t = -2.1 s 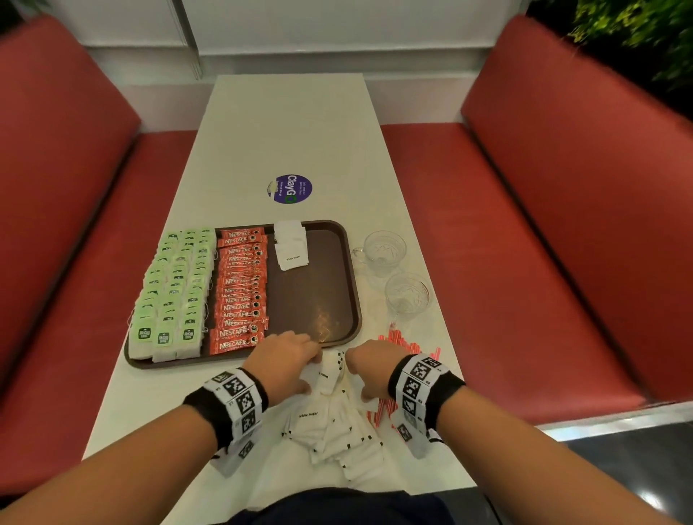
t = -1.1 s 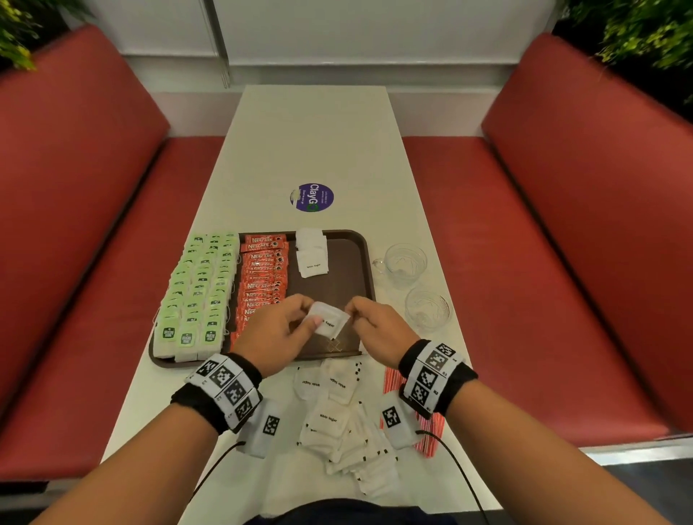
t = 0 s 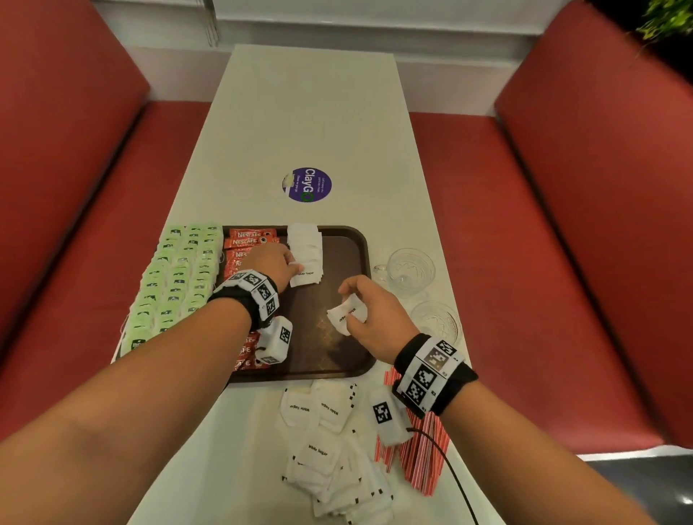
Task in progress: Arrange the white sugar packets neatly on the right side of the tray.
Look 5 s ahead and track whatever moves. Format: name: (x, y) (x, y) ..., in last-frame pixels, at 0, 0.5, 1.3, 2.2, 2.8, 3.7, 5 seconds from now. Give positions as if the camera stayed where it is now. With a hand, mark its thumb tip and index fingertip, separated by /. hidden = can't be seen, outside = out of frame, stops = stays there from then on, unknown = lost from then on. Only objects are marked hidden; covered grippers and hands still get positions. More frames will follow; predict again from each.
white sugar packet: (345, 315) (344, 318) (353, 311) (306, 282) stops
white sugar packet: hidden hidden hidden hidden hidden (319, 397) (316, 321)
left hand: (302, 265)/(291, 267) (331, 254)/(297, 230) (328, 240)/(295, 217) (301, 278)/(299, 280) (304, 277)/(291, 262) (306, 396)/(307, 388) (310, 316)/(307, 315)
right hand: (349, 316)/(339, 294) (346, 318)/(338, 304) (352, 313)/(349, 294) (326, 316)/(336, 311) (335, 406)/(342, 385) (345, 404)/(337, 392) (335, 310)/(334, 310)

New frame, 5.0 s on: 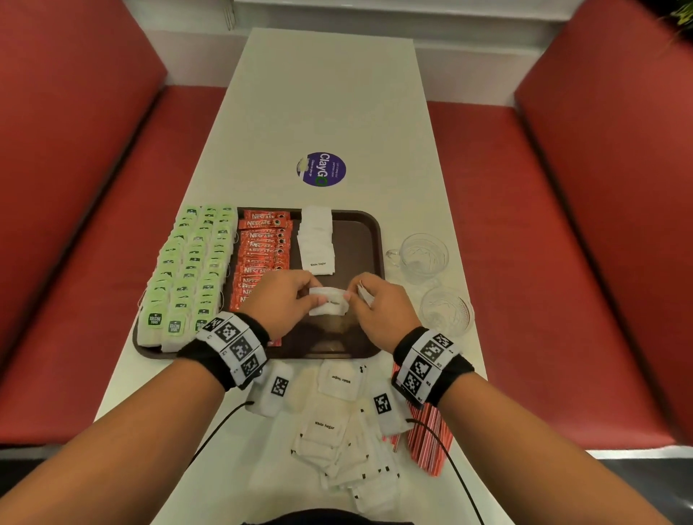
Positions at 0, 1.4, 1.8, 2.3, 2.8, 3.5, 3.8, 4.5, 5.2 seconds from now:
white sugar packet: (328, 301) (331, 271) hidden hidden hidden hidden hidden hidden hidden
white sugar packet: hidden (353, 293) (348, 292) (320, 278) (325, 278) hidden hidden hidden hidden
white sugar packet: hidden (360, 315) (357, 315) (359, 304) (359, 316) (359, 307) (346, 302) (317, 287) (317, 287)
white sugar packet: (340, 379) (340, 379) (340, 379) (340, 379) (340, 379) (340, 379) (340, 379) (340, 379) (363, 373)
left hand: (323, 296)/(319, 295) (346, 249)/(330, 249) (346, 281)/(346, 285) (313, 267)/(313, 266) (326, 260)/(306, 251) (356, 263)/(345, 271) (335, 294)/(336, 293) (309, 277)/(297, 279) (342, 372)/(348, 371)
right hand: (347, 290)/(347, 291) (355, 283)/(352, 295) (353, 279)/(345, 286) (356, 294)/(358, 293) (357, 304)/(359, 307) (364, 300)/(363, 303) (350, 307)/(354, 301) (337, 379)/(353, 364) (379, 378)/(379, 378)

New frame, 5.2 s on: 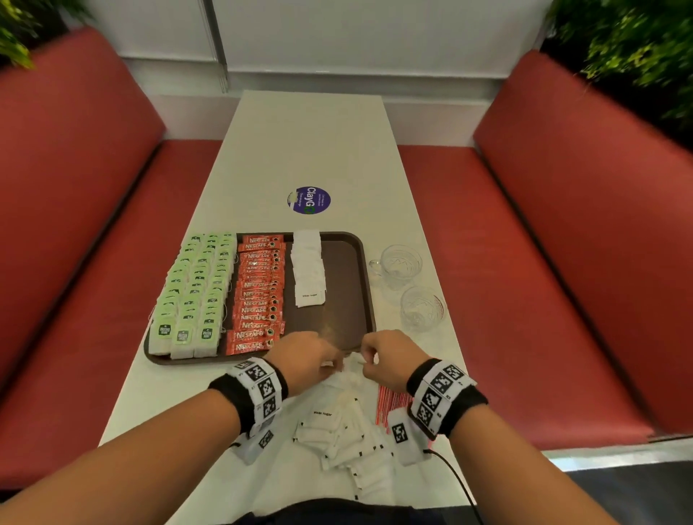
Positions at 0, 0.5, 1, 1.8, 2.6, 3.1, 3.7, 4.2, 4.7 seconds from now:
white sugar packet: hidden hidden (339, 350) (313, 306) (316, 297) hidden hidden hidden hidden
white sugar packet: (355, 360) (386, 365) (384, 363) (366, 319) (358, 312) (347, 313) (311, 302) stops
left hand: (336, 364)/(342, 364) (337, 387)/(348, 364) (342, 348)/(337, 345) (305, 302)/(300, 304) (315, 304)/(311, 295) (347, 305)/(342, 307) (303, 293)/(293, 299) (317, 294)/(310, 297) (326, 420)/(325, 394)
right hand: (369, 366)/(369, 365) (385, 371)/(391, 373) (367, 374)/(363, 349) (356, 320)/(365, 321) (354, 301)/(359, 313) (346, 299)/(349, 307) (345, 363)/(338, 364) (345, 386)/(344, 375) (351, 382)/(351, 376)

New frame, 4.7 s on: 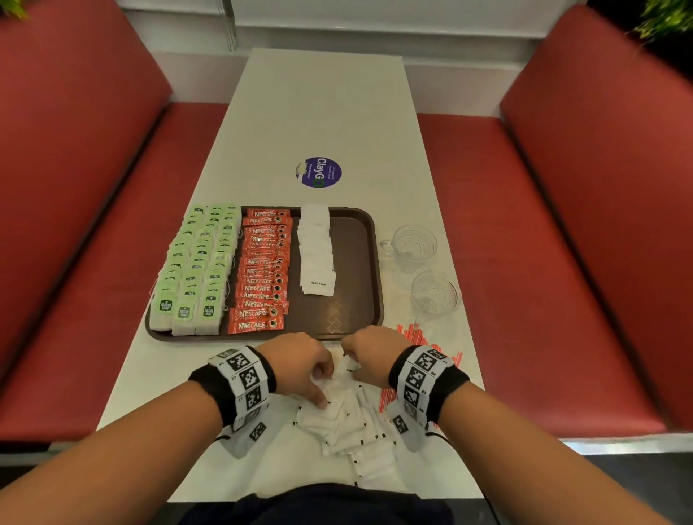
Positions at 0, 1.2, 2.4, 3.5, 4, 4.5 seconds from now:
white sugar packet: hidden (318, 309) (319, 287) hidden hidden hidden
white sugar packet: (349, 362) (342, 305) (336, 287) (319, 296) stops
left hand: (327, 405)/(327, 378) (321, 301)/(325, 301) (320, 294)/(299, 276) (310, 293)/(299, 280) (314, 299)/(297, 284) (334, 329)/(332, 320)
right hand: (354, 367)/(356, 361) (334, 311)/(333, 304) (328, 287)/(331, 291) (342, 291)/(341, 287) (333, 289)/(330, 277) (344, 308)/(340, 297)

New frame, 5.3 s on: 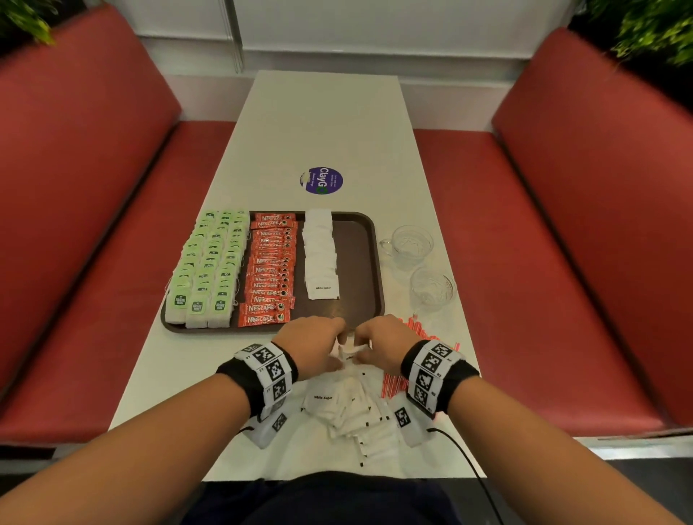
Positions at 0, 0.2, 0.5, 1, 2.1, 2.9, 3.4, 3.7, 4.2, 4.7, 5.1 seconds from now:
white sugar packet: (322, 398) (322, 395) (323, 390) (326, 321) (326, 292) hidden hidden hidden hidden hidden hidden
white sugar packet: (351, 350) (365, 348) (361, 345) (348, 316) (348, 290) (323, 298) stops
small bunch of white sugar packets: hidden hidden hidden (317, 396) (317, 396) (317, 396) (317, 396) (317, 396) (317, 396) (318, 389) (314, 355)
left hand: (345, 363)/(341, 343) (331, 410)/(333, 374) (325, 413)/(328, 377) (326, 334)/(322, 330) (327, 302)/(323, 289) (316, 291)/(307, 284) (320, 303)/(303, 284) (319, 299)/(302, 279) (319, 389)/(321, 358) (316, 406)/(315, 374) (309, 364)/(309, 353)
right hand: (352, 358)/(358, 351) (367, 351)/(372, 346) (375, 346)/(370, 346) (332, 327)/(337, 327) (349, 284)/(350, 285) (349, 290)/(343, 288) (334, 292)/(334, 284) (336, 291)/(338, 277) (336, 367)/(345, 347) (332, 412)/(347, 382) (336, 367)/(347, 365)

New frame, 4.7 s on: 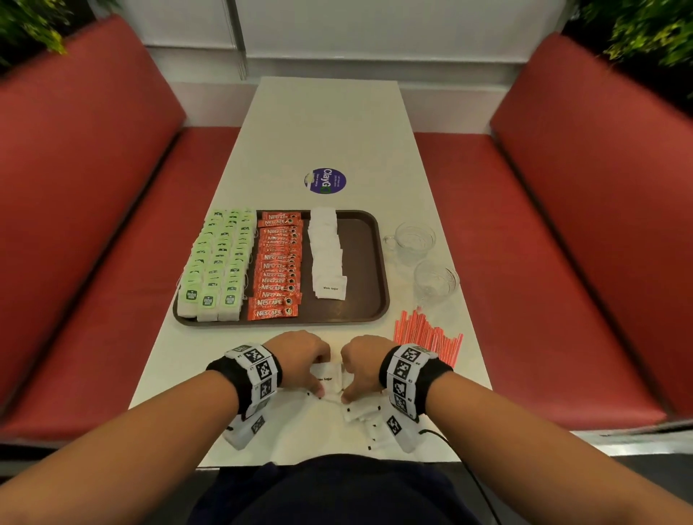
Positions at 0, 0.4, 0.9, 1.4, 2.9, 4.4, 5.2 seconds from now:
small bunch of white sugar packets: (327, 379) (322, 345) (331, 303) (332, 284) (349, 278) (326, 288) (326, 288)
left hand: (325, 394)/(323, 365) (318, 353)/(317, 343) (324, 304)/(329, 299) (323, 281)/(325, 283) (349, 257)/(349, 264) (320, 271)/(303, 270) (288, 306)/(287, 296)
right hand: (340, 400)/(354, 372) (344, 357)/(355, 355) (334, 311)/(338, 308) (349, 287)/(346, 285) (361, 268)/(359, 270) (346, 270)/(349, 271) (327, 285)/(348, 285)

